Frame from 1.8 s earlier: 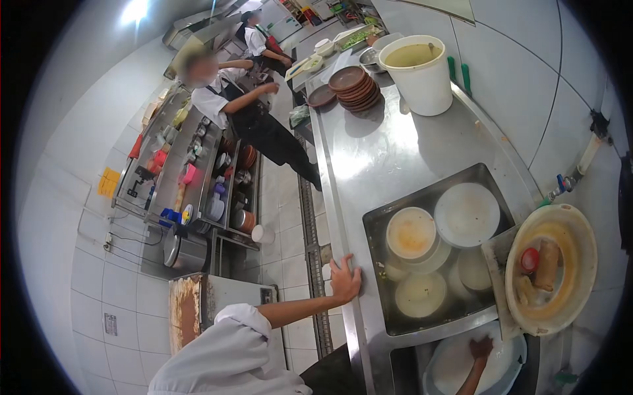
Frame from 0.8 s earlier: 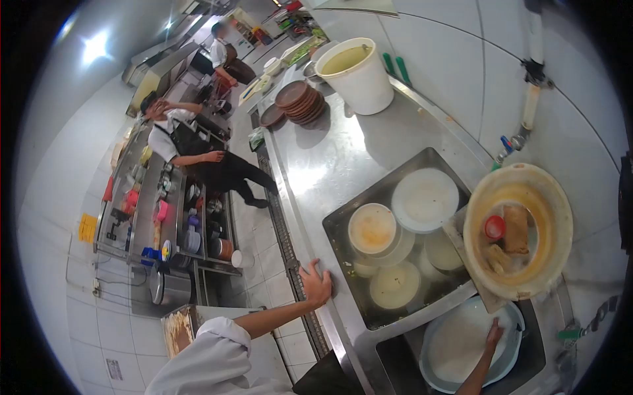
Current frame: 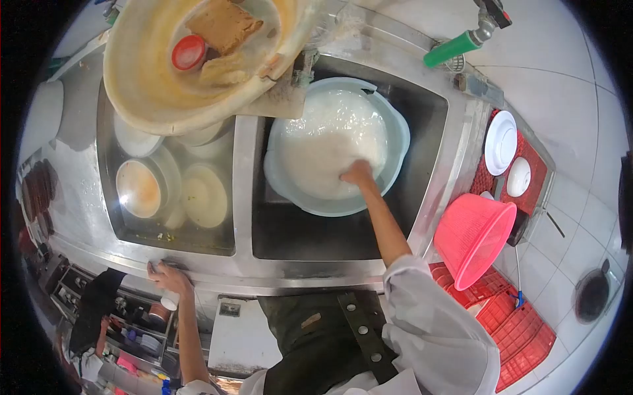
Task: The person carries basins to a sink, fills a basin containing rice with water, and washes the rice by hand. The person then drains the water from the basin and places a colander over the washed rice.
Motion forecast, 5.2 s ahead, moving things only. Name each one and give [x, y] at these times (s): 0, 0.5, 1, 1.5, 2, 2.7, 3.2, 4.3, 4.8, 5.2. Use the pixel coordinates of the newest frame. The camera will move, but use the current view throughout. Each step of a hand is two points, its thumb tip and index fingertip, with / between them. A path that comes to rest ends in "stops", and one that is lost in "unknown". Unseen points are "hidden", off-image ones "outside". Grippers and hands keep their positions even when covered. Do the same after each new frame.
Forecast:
left hand: [157, 259]/[148, 260] [158, 259]/[148, 263] [159, 259]/[149, 262] [159, 260]/[148, 263] [159, 260]/[148, 262] [159, 261]/[146, 265] [160, 264]/[146, 268] [159, 264]/[146, 268] [161, 256]/[151, 259] [280, 227]/[279, 223]
right hand: [338, 174]/[347, 155] [317, 155]/[322, 137] [299, 186]/[292, 157] [312, 144]/[318, 134] [336, 161]/[336, 155] [303, 163]/[310, 166] [331, 139]/[329, 134] [323, 158]/[324, 148] [358, 157]/[358, 143] [342, 159]/[353, 143]

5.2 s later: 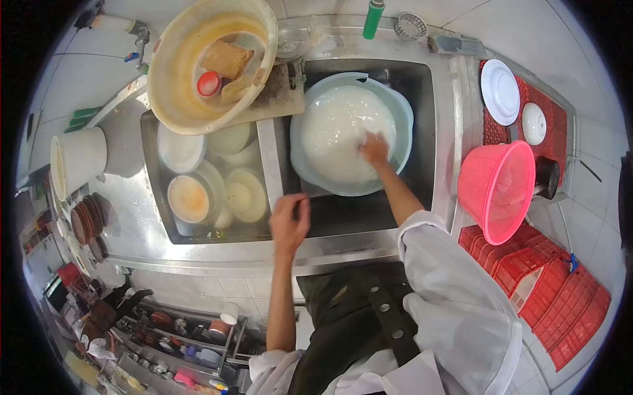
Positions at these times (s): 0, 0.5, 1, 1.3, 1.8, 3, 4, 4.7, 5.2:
light blue basin of rice: [351, 133] [351, 133] [350, 135] [356, 150] [372, 153] [293, 272] [285, 261] [279, 256] [284, 262]
pink plastic colander: [497, 190] [497, 190] [497, 190] [497, 190] [497, 190] [497, 190] [506, 196] [352, 145] [337, 150]
left hand: [304, 199]/[303, 195] [299, 148]/[310, 151] [313, 161]/[294, 160] [315, 165]/[307, 160] [312, 158]/[306, 153] [226, 281]/[217, 272] [214, 279]/[206, 266] [212, 273]/[207, 268] [210, 280]/[200, 270]
right hand: [361, 145]/[367, 130] [370, 142]/[369, 130] [396, 105]/[398, 101] [397, 130]/[398, 124] [424, 150]/[431, 146] [375, 259]/[378, 246] [503, 222]/[502, 211] [383, 157]/[396, 142] [356, 158]/[349, 131]

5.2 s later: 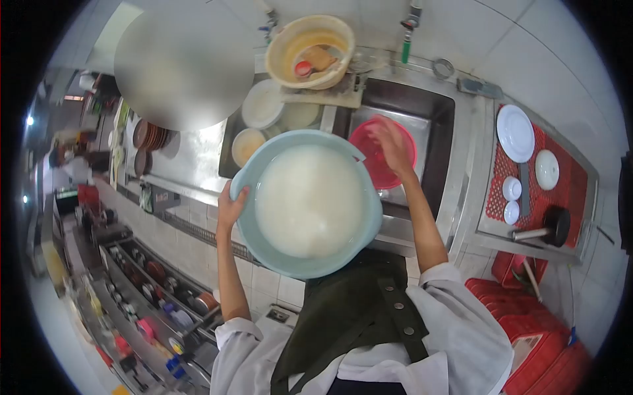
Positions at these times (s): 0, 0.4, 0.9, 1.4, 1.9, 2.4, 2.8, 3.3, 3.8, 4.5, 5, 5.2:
light blue basin of rice: [307, 203] [304, 208] [325, 217] [361, 236] [366, 238] [355, 233] [371, 239] [394, 254] [401, 250] [406, 241] stops
left hand: [247, 185]/[241, 180] [272, 252]/[266, 247] [271, 235]/[269, 220] [305, 225]/[310, 217] [307, 227]/[314, 217] [298, 232]/[301, 221] [311, 233]/[309, 231] [340, 224]/[340, 227] [344, 210]/[350, 211] [349, 200]/[355, 200] [344, 200]/[351, 201] [343, 199]/[350, 202]
right hand: [380, 122]/[382, 114] [348, 154]/[354, 148] [394, 206]/[402, 207] [414, 259]/[418, 254] [426, 262]/[428, 261] [415, 199]/[418, 196] [434, 236]/[435, 233] [446, 276]/[447, 271] [455, 275]/[455, 270] [466, 268]/[467, 262] stops

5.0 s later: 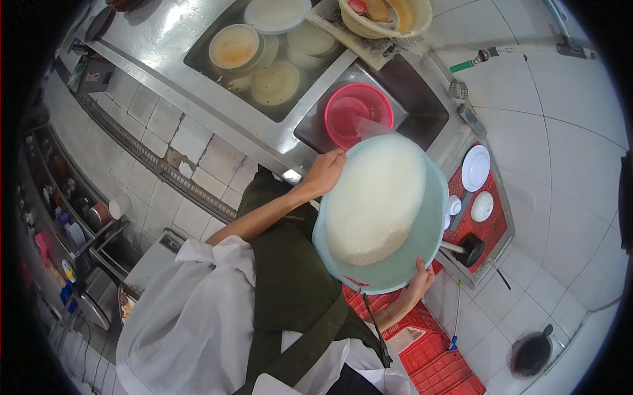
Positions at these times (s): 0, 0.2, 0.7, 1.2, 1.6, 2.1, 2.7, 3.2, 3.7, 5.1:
light blue basin of rice: [380, 213] [379, 214] [382, 215] [382, 220] [384, 229] [386, 231] [387, 227] [389, 221] [389, 219] [391, 213]
left hand: [344, 151]/[344, 155] [343, 150]/[342, 155] [341, 149]/[343, 155] [343, 157]/[344, 162] [342, 164]/[344, 171] [346, 168]/[349, 172] [348, 160]/[354, 169] [349, 155]/[354, 165] [349, 152]/[353, 163] [348, 147]/[357, 159]
right hand: [421, 253]/[420, 249] [423, 254]/[420, 249] [441, 253]/[430, 249] [443, 257]/[428, 252] [445, 263]/[432, 258] [445, 261]/[433, 259] [445, 259]/[435, 257] [448, 255]/[438, 255] [450, 251]/[440, 253] [462, 239]/[451, 236]

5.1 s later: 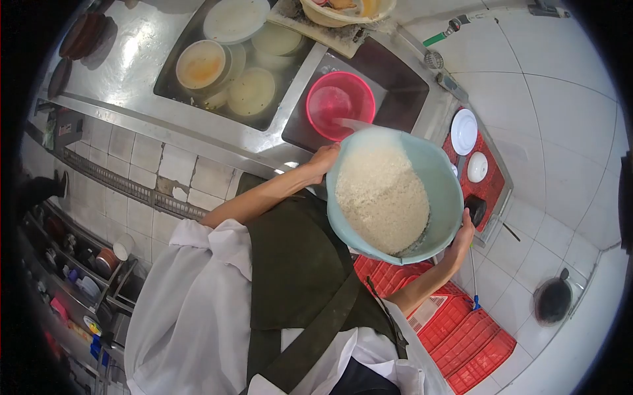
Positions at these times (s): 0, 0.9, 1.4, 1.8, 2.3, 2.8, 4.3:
light blue basin of rice: [394, 196] [395, 188] [394, 179] [396, 189] [393, 176] [390, 166] [391, 161]
left hand: [339, 140]/[349, 149] [339, 134]/[348, 144] [335, 127]/[343, 138] [338, 135]/[344, 146] [335, 124]/[343, 137] [333, 122]/[340, 135] [337, 116]/[350, 132]
right hand: [466, 207]/[455, 205] [466, 195]/[456, 196] [467, 185]/[457, 185] [467, 197]/[456, 198] [466, 182]/[455, 185] [467, 165]/[459, 172] [463, 153]/[453, 157]

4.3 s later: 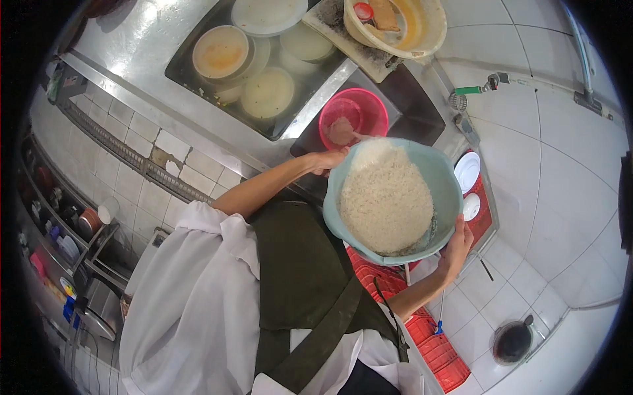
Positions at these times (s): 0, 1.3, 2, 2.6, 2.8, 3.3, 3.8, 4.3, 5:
left hand: [350, 141]/[358, 160] [346, 150]/[350, 165] [351, 142]/[357, 159] [351, 143]/[355, 159] [350, 143]/[354, 158] [345, 148]/[348, 164] [348, 148]/[352, 164] [344, 150]/[346, 167] [347, 144]/[350, 162]
right hand: [462, 213]/[451, 213] [466, 208]/[451, 213] [463, 201]/[449, 203] [460, 197]/[446, 200] [459, 198]/[445, 201] [448, 205]/[444, 211] [447, 203]/[443, 210] [452, 199]/[446, 207] [456, 196]/[448, 198]

